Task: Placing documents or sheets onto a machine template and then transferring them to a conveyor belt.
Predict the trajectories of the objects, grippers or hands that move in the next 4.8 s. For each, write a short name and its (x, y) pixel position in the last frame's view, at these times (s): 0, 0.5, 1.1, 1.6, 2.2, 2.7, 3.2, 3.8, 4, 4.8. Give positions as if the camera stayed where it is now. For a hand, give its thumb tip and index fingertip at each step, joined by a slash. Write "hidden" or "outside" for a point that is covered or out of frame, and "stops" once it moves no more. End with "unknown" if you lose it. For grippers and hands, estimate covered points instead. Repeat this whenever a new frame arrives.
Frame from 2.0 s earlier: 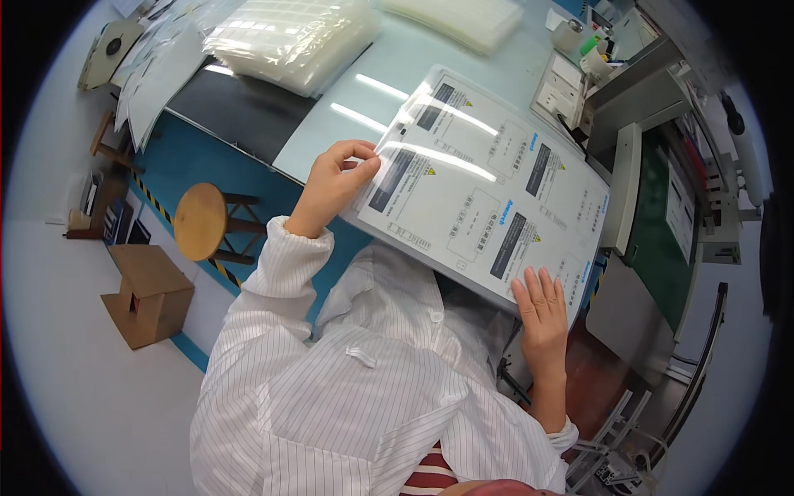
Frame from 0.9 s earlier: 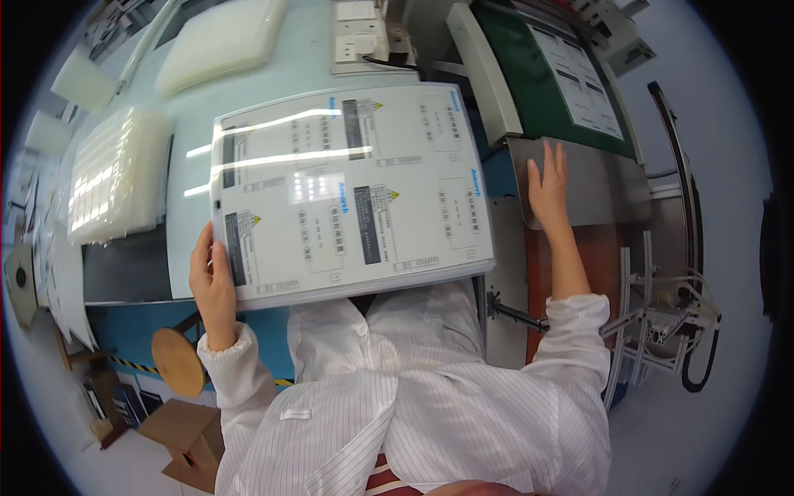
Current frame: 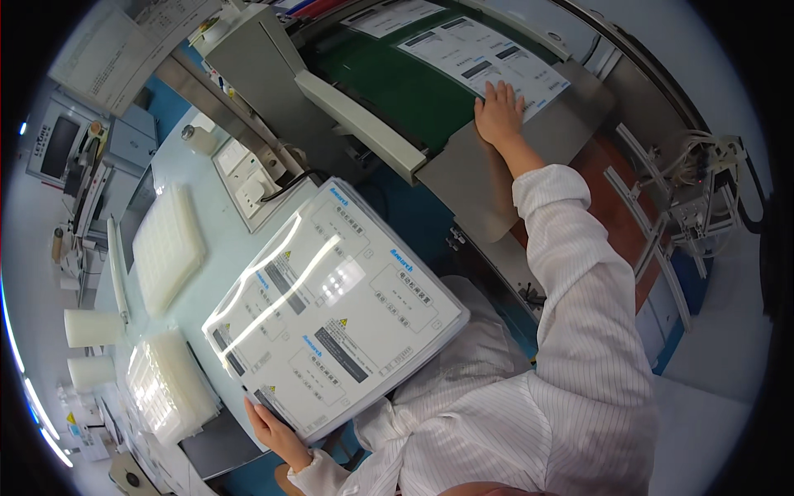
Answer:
printed label sheet: (486, 63) (514, 95) (520, 145) (278, 354) (307, 334) (329, 309) stops
printed label sheet: (393, 15) (393, 15) (393, 15) (393, 15) (393, 15) (393, 15) (393, 15) (393, 15) (393, 15) (507, 124)
left hand: (256, 407)/(248, 396) (259, 403)/(247, 393) (264, 399)/(248, 388) (240, 426)/(260, 403) (272, 413)/(274, 418) (267, 406)/(252, 395) stops
right hand: (479, 100)/(491, 82) (493, 129)/(510, 109) (544, 204)/(536, 175) (427, 332)/(395, 341) (436, 329)/(400, 339) (442, 258)/(440, 226) (431, 272)/(431, 235) (475, 119)/(485, 99) (485, 105)/(493, 90) (491, 174)/(512, 142)

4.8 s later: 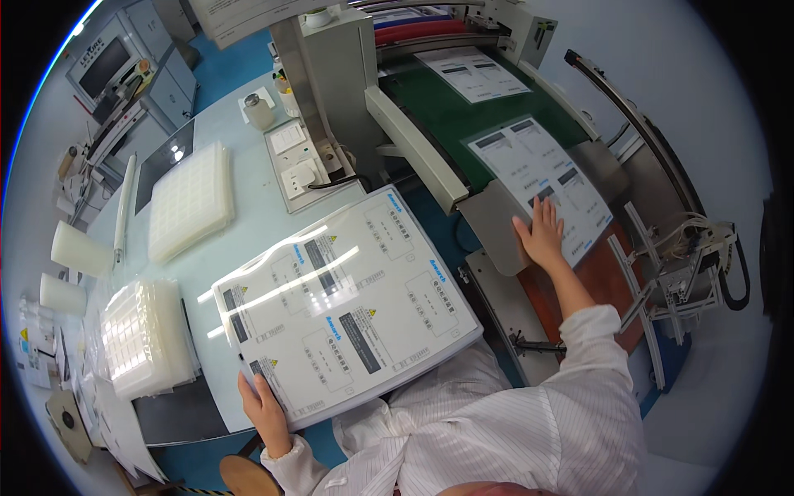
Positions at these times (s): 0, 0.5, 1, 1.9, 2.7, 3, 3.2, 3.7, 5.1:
printed label sheet: (542, 181) (538, 204) (313, 317) (346, 303) (346, 303) (346, 303) (346, 303) (346, 303) hidden
printed label sheet: (474, 74) (474, 74) (474, 74) (474, 74) (474, 74) (474, 74) (474, 74) (551, 161) (317, 319)
left hand: (256, 378)/(245, 367) (258, 371)/(251, 359) (235, 386)/(256, 382) (258, 380)/(249, 380) (252, 374)/(243, 362) (248, 376)/(245, 365) (247, 374)/(246, 365) (250, 373)/(249, 363) (262, 396)/(263, 402)
right hand: (516, 221)/(538, 198) (544, 253)/(534, 228) (425, 359)/(401, 358) (425, 367)/(398, 357) (521, 180)/(533, 164) (520, 164)/(534, 152) (522, 157)/(537, 147) (523, 185)/(544, 173) (447, 351)/(419, 354)

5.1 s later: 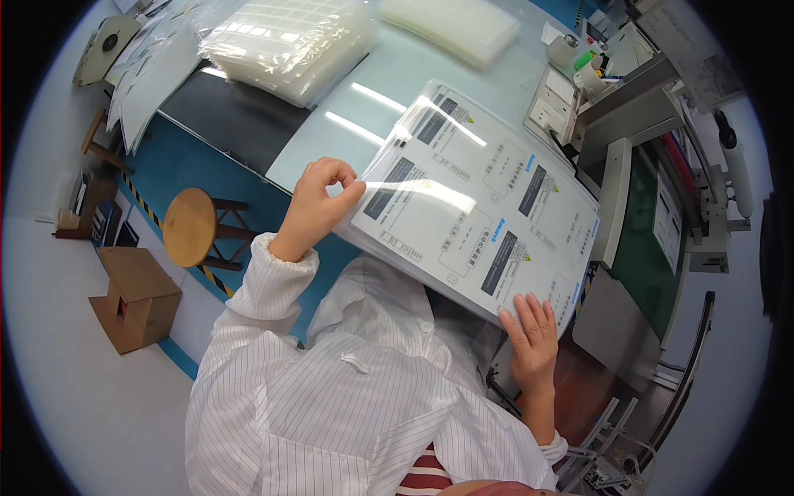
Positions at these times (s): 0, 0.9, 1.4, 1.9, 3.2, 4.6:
printed label sheet: (667, 226) (667, 226) (667, 226) (667, 226) (659, 284) (487, 206)
left hand: (363, 189)/(352, 192) (353, 189)/(339, 190) (379, 167)/(371, 146) (374, 164)/(368, 147) (368, 167)/(357, 151) (367, 153)/(388, 157)
right hand: (516, 331)/(507, 311) (498, 325)/(504, 302) (489, 321)/(500, 297) (609, 306)/(620, 301) (628, 305)/(634, 308) (534, 318)/(526, 299)

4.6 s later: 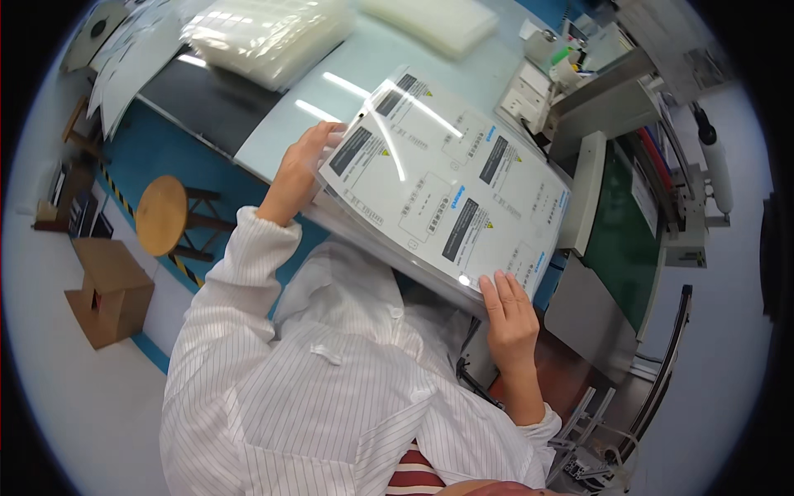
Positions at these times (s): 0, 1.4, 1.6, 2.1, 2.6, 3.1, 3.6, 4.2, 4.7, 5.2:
left hand: (326, 131)/(348, 136) (341, 152)/(341, 126) (334, 148)/(335, 127) (464, 113)/(464, 94) (482, 111)/(458, 112) (486, 119)/(471, 123) (500, 125)/(484, 131) (497, 125)/(482, 131) stops
right hand: (500, 299)/(490, 279) (495, 264)/(528, 241) (492, 264)/(526, 242) (490, 254)/(523, 235) (491, 250)/(525, 231) (499, 135)/(500, 137) (510, 137)/(509, 150) (507, 135)/(507, 147) stops

